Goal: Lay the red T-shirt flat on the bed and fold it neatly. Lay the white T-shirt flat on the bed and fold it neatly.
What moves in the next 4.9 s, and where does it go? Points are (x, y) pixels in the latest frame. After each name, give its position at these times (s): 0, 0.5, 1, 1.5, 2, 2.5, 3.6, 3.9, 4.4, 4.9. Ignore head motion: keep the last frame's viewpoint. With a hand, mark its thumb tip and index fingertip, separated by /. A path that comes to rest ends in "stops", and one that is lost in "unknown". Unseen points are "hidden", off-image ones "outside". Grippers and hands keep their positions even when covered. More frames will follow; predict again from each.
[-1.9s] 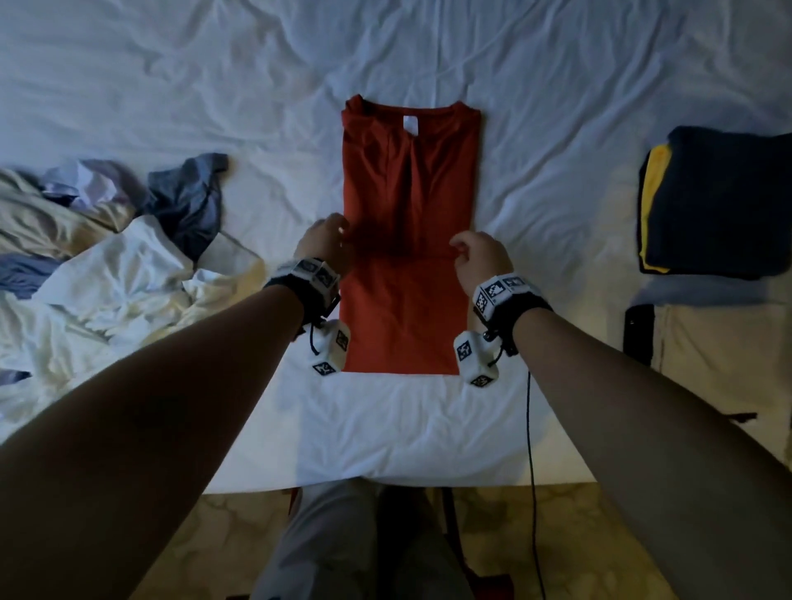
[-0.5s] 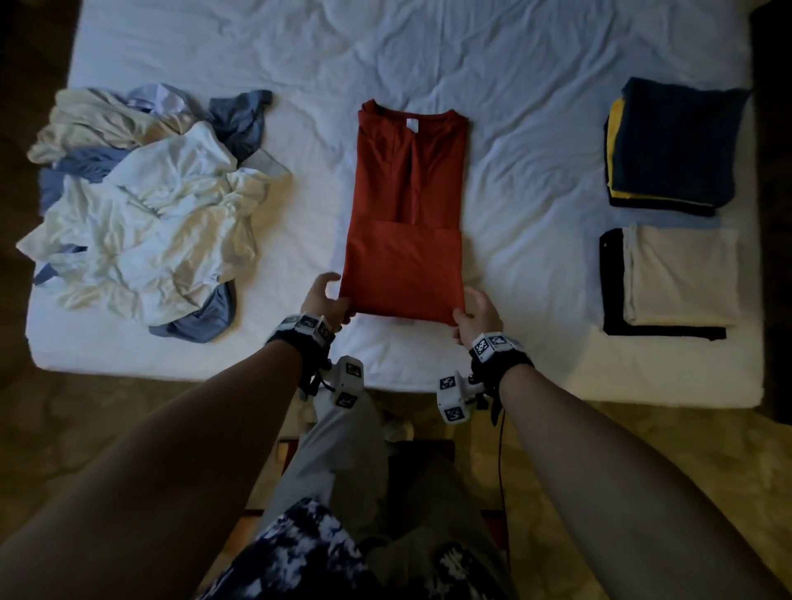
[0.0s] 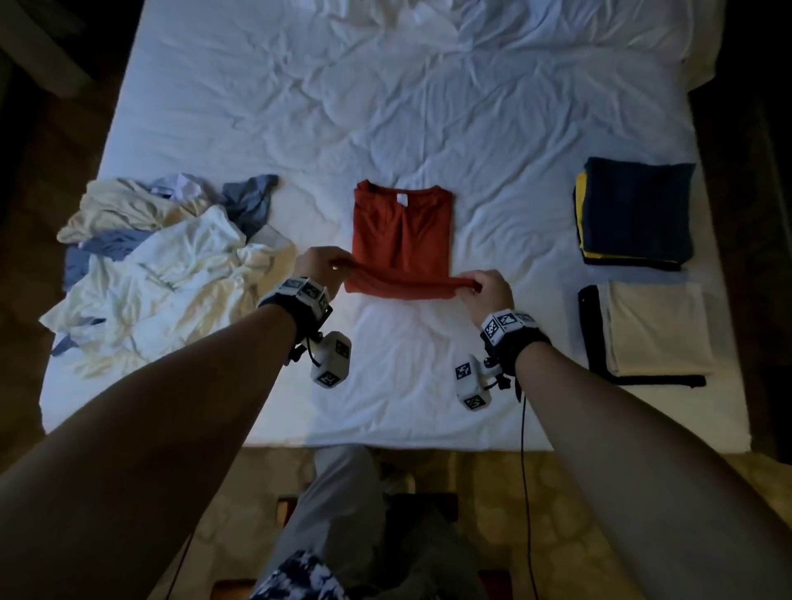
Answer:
red T-shirt: (402, 245) (406, 221) (402, 229) (433, 224) (589, 246) (758, 339) (670, 314) (660, 306) stops
left hand: (350, 271)/(357, 269) (363, 179)/(361, 178) (372, 191)/(358, 186) (392, 199)/(390, 190) (546, 217)/(536, 201) (725, 310)/(706, 291) (622, 264)/(622, 269) (645, 238)/(662, 246) (656, 188)/(661, 194) (446, 168)/(450, 175)
right hand: (462, 291)/(457, 281) (453, 191)/(455, 195) (429, 203)/(443, 205) (477, 227)/(482, 226) (653, 254)/(653, 246) outside (719, 278)/(712, 289) (712, 269)/(709, 262) (687, 213)/(696, 215) (514, 185)/(505, 194)

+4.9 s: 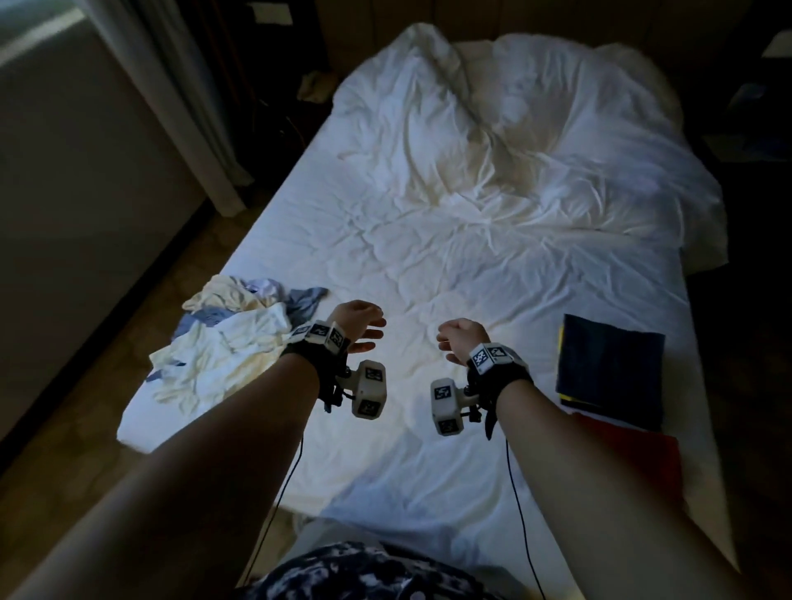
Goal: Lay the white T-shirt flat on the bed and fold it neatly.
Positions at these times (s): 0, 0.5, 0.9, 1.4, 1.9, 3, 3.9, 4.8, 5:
white T-shirt: (223, 355) (223, 355) (223, 355) (238, 362) (223, 345) (230, 271) (182, 230) (66, 80) (82, 64)
left hand: (381, 310)/(385, 314) (209, 327)/(216, 333) (194, 360)/(200, 360) (234, 375)/(233, 366) (204, 335)/(206, 337) (169, 119)/(175, 137) outside outside outside
right hand: (441, 327)/(437, 331) (277, 318)/(275, 323) (245, 343)/(244, 344) (249, 362)/(244, 357) (238, 318)/(236, 322) (168, 135)/(185, 129) outside outside outside

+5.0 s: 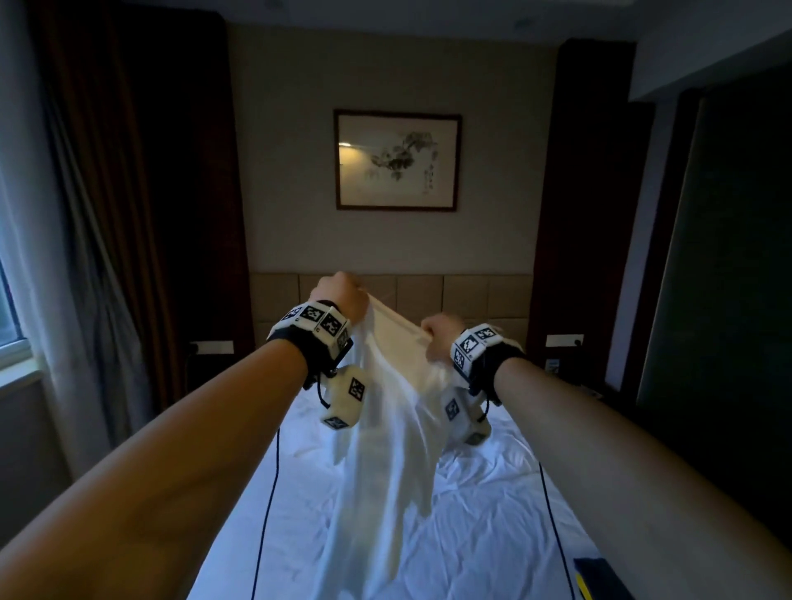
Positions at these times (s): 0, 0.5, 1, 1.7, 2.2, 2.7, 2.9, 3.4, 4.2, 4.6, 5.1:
white T-shirt: (384, 439) (399, 441) (403, 460) (430, 491) outside outside outside outside outside outside outside
left hand: (357, 293)/(360, 303) (328, 306)/(326, 308) (331, 302)/(329, 309) (330, 315)/(329, 325) (371, 465)/(358, 483) (371, 512)/(361, 527) (363, 511)/(358, 518) (364, 557)/(358, 553) outside outside outside
right hand: (433, 350)/(427, 351) (470, 354)/(463, 352) (474, 321)/(470, 315) (512, 324)/(516, 345) (553, 450)/(569, 479) (494, 507)/(504, 524) (466, 503)/(473, 521) (453, 547)/(452, 553) outside outside outside

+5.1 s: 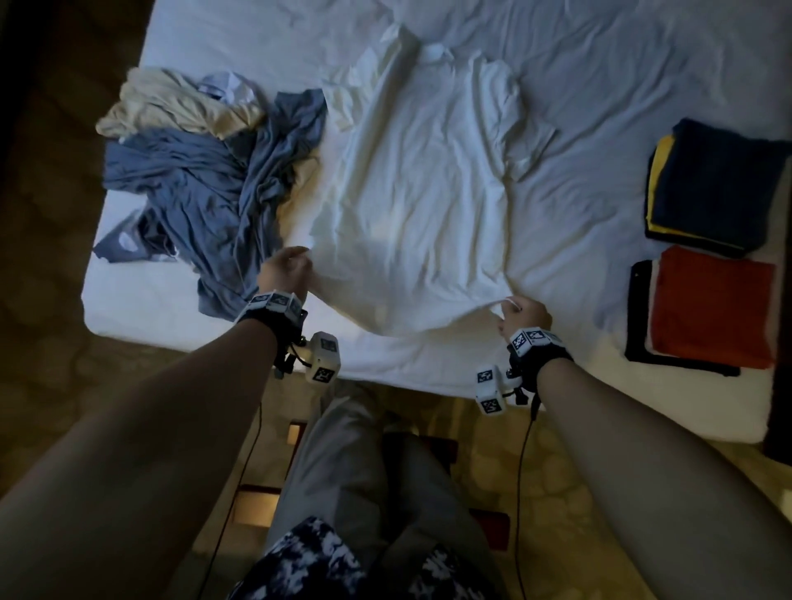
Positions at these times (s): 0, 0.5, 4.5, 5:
white T-shirt: (418, 198) (418, 179) hidden hidden
left hand: (307, 261)/(308, 251) (280, 228)/(296, 223) unknown
right hand: (505, 304)/(495, 311) (542, 278)/(539, 293) unknown

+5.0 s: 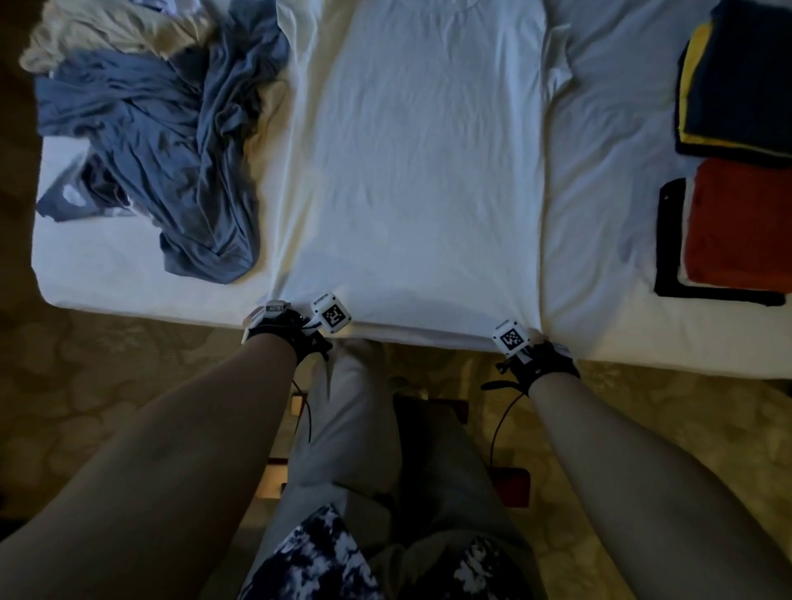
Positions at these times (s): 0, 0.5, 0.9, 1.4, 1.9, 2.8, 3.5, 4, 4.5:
white T-shirt: hidden (424, 149) (424, 149) (424, 149) (423, 159) (424, 166) stops

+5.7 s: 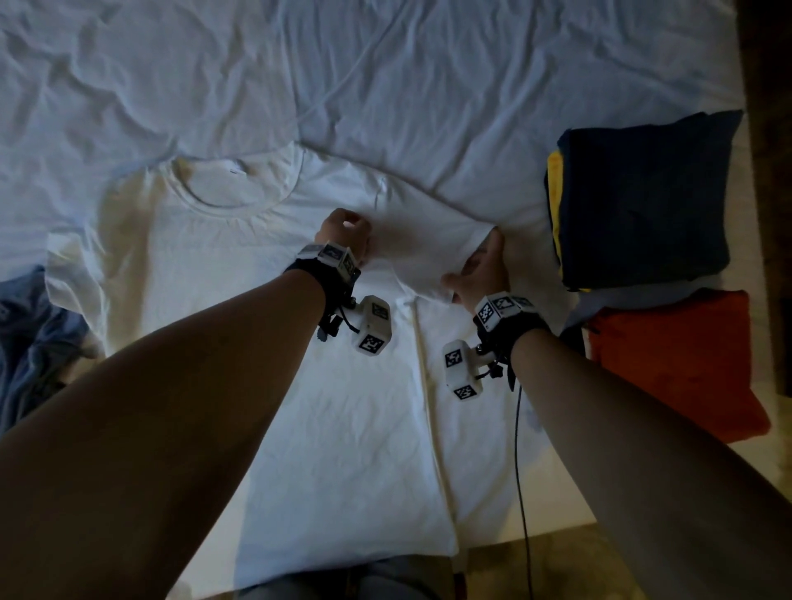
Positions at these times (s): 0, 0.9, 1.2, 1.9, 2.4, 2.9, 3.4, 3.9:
left hand: (367, 222)/(368, 222) (239, 254)/(248, 260) (122, 276)/(139, 286) (46, 257)/(61, 271) (10, 263)/(17, 247) (12, 310)/outside (20, 300)/outside outside
right hand: (444, 281)/(486, 231) (367, 243)/(361, 244) (238, 256)/(226, 255) (127, 285)/(129, 286) (139, 282)/(140, 276) (139, 287)/(139, 286) (135, 286)/(134, 282) (118, 287)/(123, 288)

